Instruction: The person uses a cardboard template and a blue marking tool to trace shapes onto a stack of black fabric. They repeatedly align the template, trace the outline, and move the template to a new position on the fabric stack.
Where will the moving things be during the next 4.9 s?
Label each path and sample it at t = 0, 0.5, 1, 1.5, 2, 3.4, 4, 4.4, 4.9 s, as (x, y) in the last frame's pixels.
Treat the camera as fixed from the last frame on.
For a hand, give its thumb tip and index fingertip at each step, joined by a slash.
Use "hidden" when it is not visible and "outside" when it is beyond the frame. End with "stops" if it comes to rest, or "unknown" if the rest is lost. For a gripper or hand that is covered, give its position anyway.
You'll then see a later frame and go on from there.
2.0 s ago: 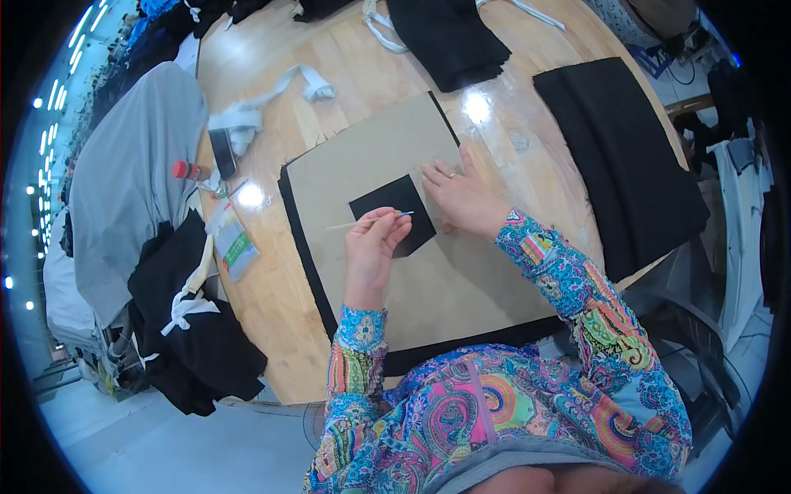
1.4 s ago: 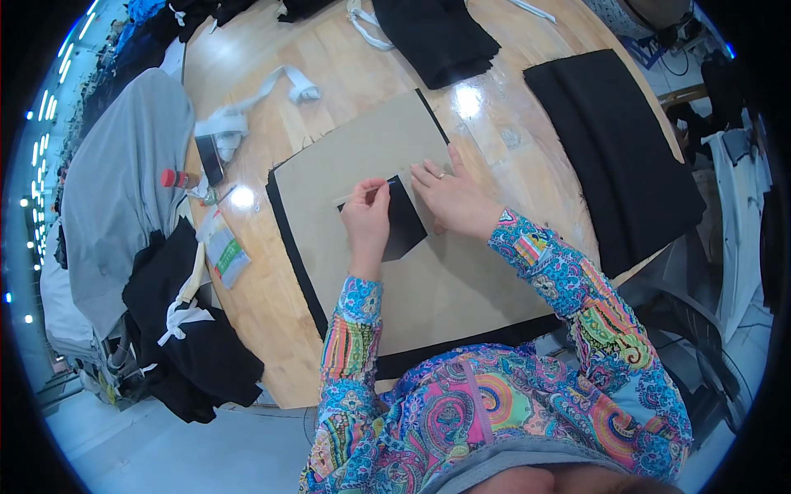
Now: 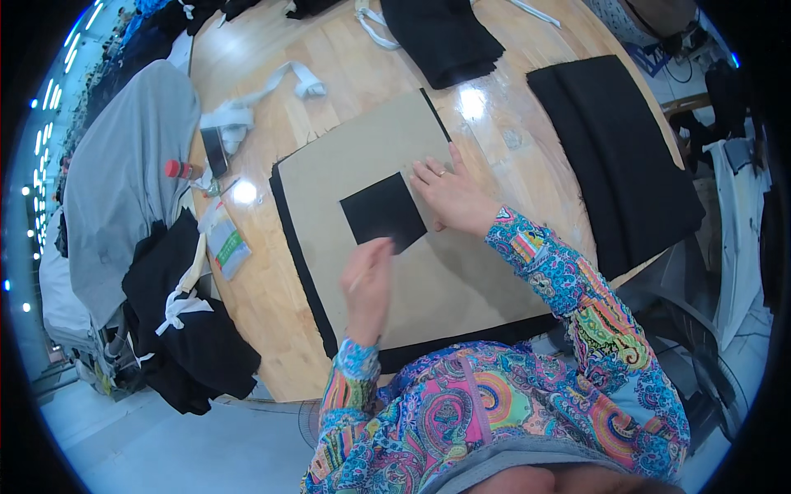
cardboard template with pocket cutout: (414, 257) (411, 256) (409, 256) (453, 201) (476, 180) (223, 283) (225, 290) stops
thin blue-tipped marking pen: (363, 272) (328, 301) (316, 299) (454, 288) (529, 275) hidden (257, 349) (268, 343) (473, 301)
black fabric panel: (391, 220) (391, 220) (391, 220) (391, 220) (391, 220) (391, 220) (391, 220) (391, 220) (389, 240)
left hand: (384, 249)/(381, 241) (334, 287)/(325, 284) (327, 290)/(318, 289) (463, 284)/(448, 279) (523, 265)/(517, 252) (233, 366)/(227, 371) (251, 333)/(236, 332) (264, 326)/(252, 321) (478, 315)/(476, 308)
right hand: (445, 224)/(416, 177) (452, 216)/(424, 171) (458, 214)/(429, 163) (457, 203)/(427, 155) (465, 198)/(435, 143) (612, 179)/(622, 169) (599, 181)/(605, 168) (574, 157)/(583, 136) (500, 254)/(497, 233)

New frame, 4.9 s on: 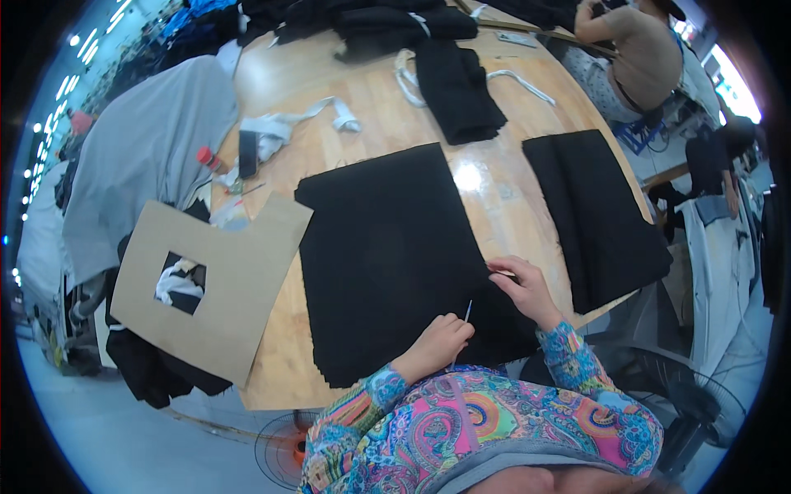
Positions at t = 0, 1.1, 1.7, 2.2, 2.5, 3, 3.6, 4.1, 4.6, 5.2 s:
thin blue-tipped marking pen: (462, 331) (336, 327) (391, 306) (364, 310) (424, 243) (246, 250) (511, 19) (577, 252) (568, 321) (519, 329)
black fabric panel: (393, 266) (397, 246) (462, 255) (455, 253) (477, 218) (448, 237) (552, 73) (590, 198) (592, 224) (597, 211)
left hand: (466, 345)/(464, 337) (346, 330)/(346, 324) (401, 313)/(401, 310) (382, 310)/(378, 304) (435, 247)/(440, 235) (360, 221)/(271, 218) (532, 5)/(533, 5) (576, 256)/(581, 257) (566, 326)/(567, 322) (513, 349)/(514, 345)
right hand: (492, 283)/(490, 266) (490, 287)/(483, 273) (587, 179)/(583, 186) (539, 172)/(532, 165) (462, 259)/(477, 198) (582, 220)/(587, 205) (692, 84)/(690, 78) (666, 219)/(665, 215) (658, 277)/(658, 271) (489, 173)/(488, 167)

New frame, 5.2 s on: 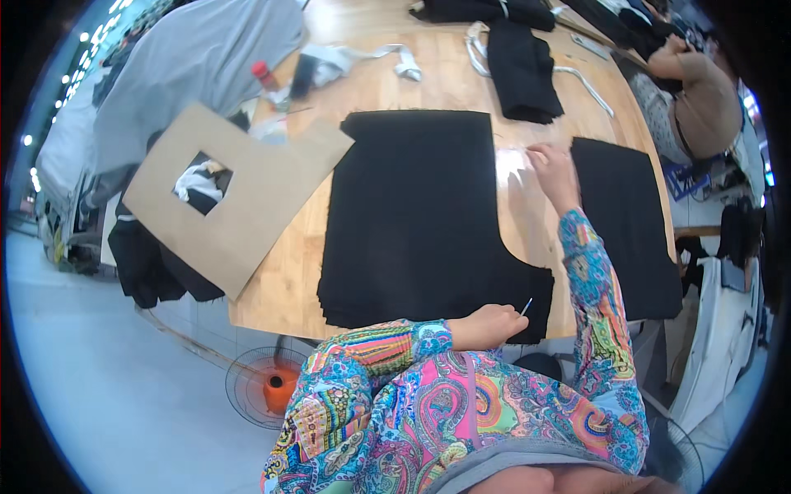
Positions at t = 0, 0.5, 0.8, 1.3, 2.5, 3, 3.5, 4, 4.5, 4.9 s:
cardboard template with pocket cutout: (241, 198) (241, 198) (241, 198) (241, 198) (241, 198) (236, 201) (161, 219) (397, 223) (454, 254) (444, 239)
thin blue-tipped marking pen: (520, 315) (526, 315) (518, 311) (524, 310) (215, 274) (178, 272) (104, 350) (245, 279) (343, 237) (344, 230)
left hand: (509, 334)/(511, 329) (524, 325)/(524, 319) (515, 316)/(517, 313) (521, 317)/(524, 316) (234, 258)/(218, 266) (183, 258)/(178, 264) (90, 302)/(91, 316) (247, 216)/(234, 226) (360, 233)/(356, 233) (356, 225)/(353, 227)
right hand: (532, 155)/(533, 150) (490, 140)/(497, 137) (486, 141)/(491, 139) (488, 137)/(492, 136) (451, 329)/(452, 289) (450, 298)/(454, 253) (488, 203)/(519, 129) (602, 169)/(633, 119) (580, 232)/(583, 218) (408, 163)/(404, 135)

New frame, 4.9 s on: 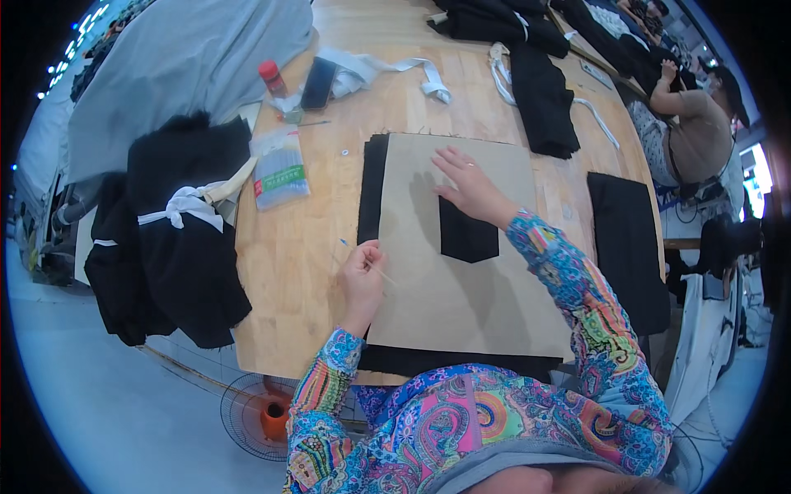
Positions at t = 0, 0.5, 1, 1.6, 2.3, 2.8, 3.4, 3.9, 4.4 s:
cardboard template with pocket cutout: (467, 268) (468, 269) (466, 269) (457, 271) (459, 271) (463, 270) (462, 275) (457, 276) (453, 279)
thin blue-tipped marking pen: (367, 262) (369, 266) (367, 265) (359, 334) (357, 331) (391, 245) (406, 247) (389, 212) (396, 193)
left hand: (381, 256)/(378, 258) (385, 259)/(381, 260) (384, 259)/(380, 259) (371, 328)/(365, 330) (372, 327)/(364, 331) (410, 268)/(405, 262) (412, 253)/(407, 241) (403, 211)/(401, 208) (418, 192)/(414, 189)
right hand: (436, 192)/(433, 161) (412, 188)/(416, 155) (408, 195)/(413, 154) unknown

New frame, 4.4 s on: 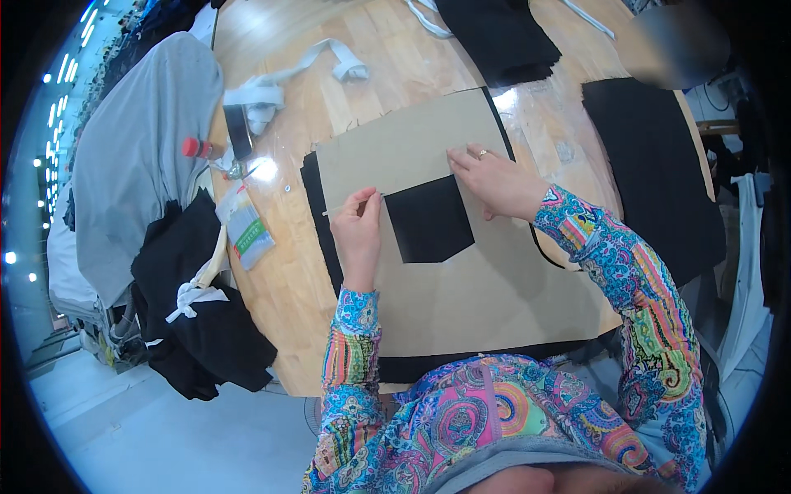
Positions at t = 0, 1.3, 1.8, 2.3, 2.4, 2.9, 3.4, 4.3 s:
thin blue-tipped marking pen: (352, 205) (378, 195) (422, 178) (365, 206) (348, 213) (411, 176) (423, 178) (360, 199)
left hand: (374, 194)/(373, 190) (400, 190)/(398, 186) (442, 174)/(440, 171) (395, 191)/(393, 187) (371, 200)/(369, 196) (435, 174)/(432, 174) (441, 173)/(437, 172) (374, 193)/(370, 194)

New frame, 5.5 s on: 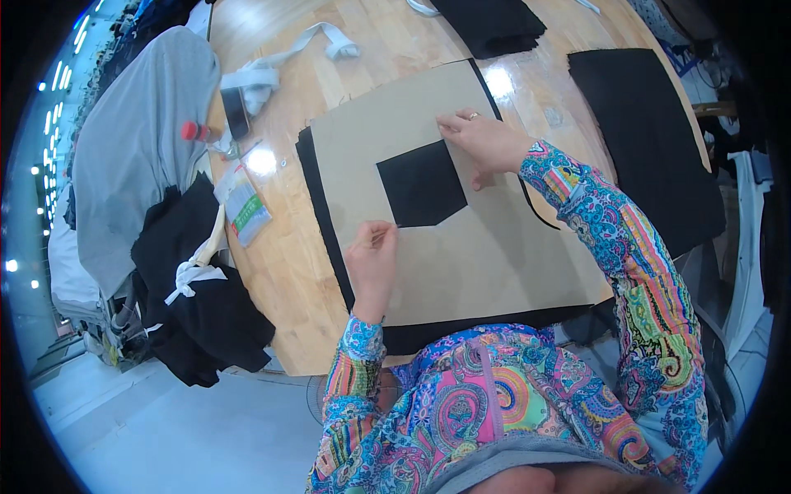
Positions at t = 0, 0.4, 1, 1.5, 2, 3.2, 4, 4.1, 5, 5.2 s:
cardboard template with pocket cutout: (451, 230) (449, 230) (450, 231) (450, 231) (449, 230) (450, 233) (448, 231) (448, 231) (459, 231) (467, 232)
thin blue-tipped marking pen: (374, 235) (403, 233) (372, 233) (370, 234) (398, 230) (409, 239) (413, 150) (416, 150) (439, 184) (447, 225)
left hand: (393, 229)/(389, 229) (422, 229)/(420, 227) (391, 228)/(388, 227) (388, 228)/(385, 227) (416, 224)/(413, 223) (425, 231)/(423, 230) (429, 145)/(426, 143) (430, 145)/(428, 144) (447, 180)/(445, 177) (460, 213)/(459, 209)

